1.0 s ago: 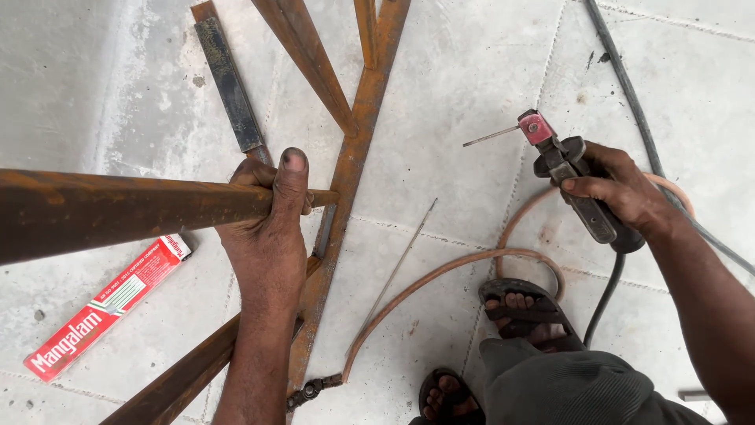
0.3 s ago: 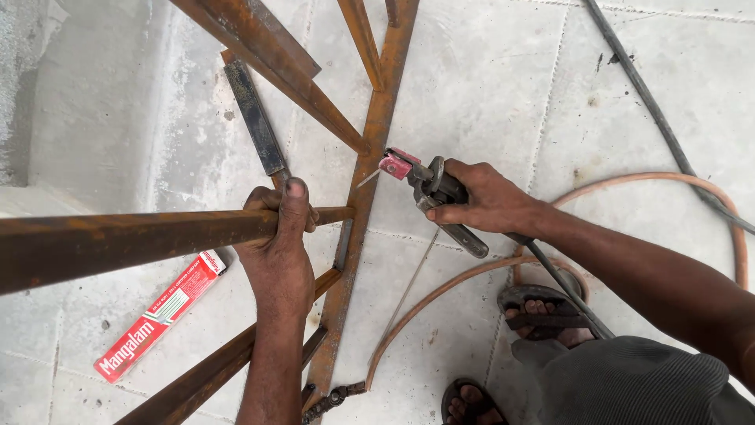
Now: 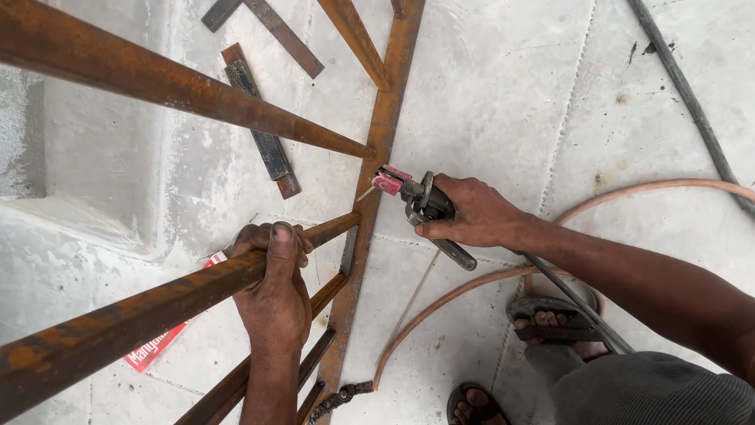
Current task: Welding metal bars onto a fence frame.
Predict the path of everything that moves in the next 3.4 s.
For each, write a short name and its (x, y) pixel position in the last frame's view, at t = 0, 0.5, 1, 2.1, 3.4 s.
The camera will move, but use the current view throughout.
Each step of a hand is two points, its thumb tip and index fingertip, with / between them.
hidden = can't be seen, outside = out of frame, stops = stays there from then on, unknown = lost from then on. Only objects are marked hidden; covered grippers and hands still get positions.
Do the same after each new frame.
welding electrode holder with pink jaws: (427, 201) (420, 199) (415, 203) (416, 206) (486, 185)
left hand: (281, 232)/(282, 252) (291, 228)/(291, 249) (292, 229)/(290, 249) (290, 243)/(288, 264) (351, 255)/(338, 244)
right hand: (421, 233)/(433, 209) (418, 235)/(435, 209) (415, 238)/(428, 202) (418, 242)/(426, 201) (475, 210)/(481, 180)

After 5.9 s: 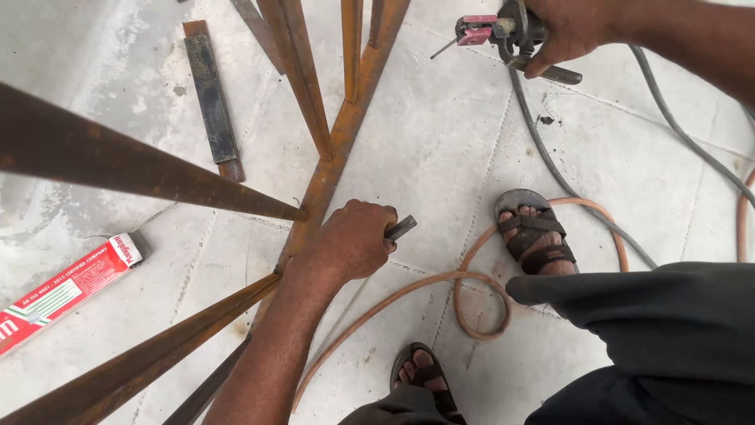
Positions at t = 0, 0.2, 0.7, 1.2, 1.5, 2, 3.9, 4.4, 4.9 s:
welding electrode holder with pink jaws: (519, 29) (507, 33) (464, 53) (475, 47) (484, 35) (501, 21) stops
short grey metal spacer bar: (396, 231) (381, 230) (320, 222) (301, 217) (299, 202) (302, 188) hidden hidden hidden
left hand: (391, 249)/(382, 251) (365, 246)/(365, 244) (330, 237)/(320, 226) (318, 231)/(304, 221) (312, 219)/(300, 210) (310, 205)/(301, 198) unknown
right hand: (526, 80)/(520, 36) (507, 67)/(503, 25) (464, 49)/(468, 33) (465, 46)/(471, 43) (479, 32)/(487, 10) (323, 168)/(291, 150) unknown

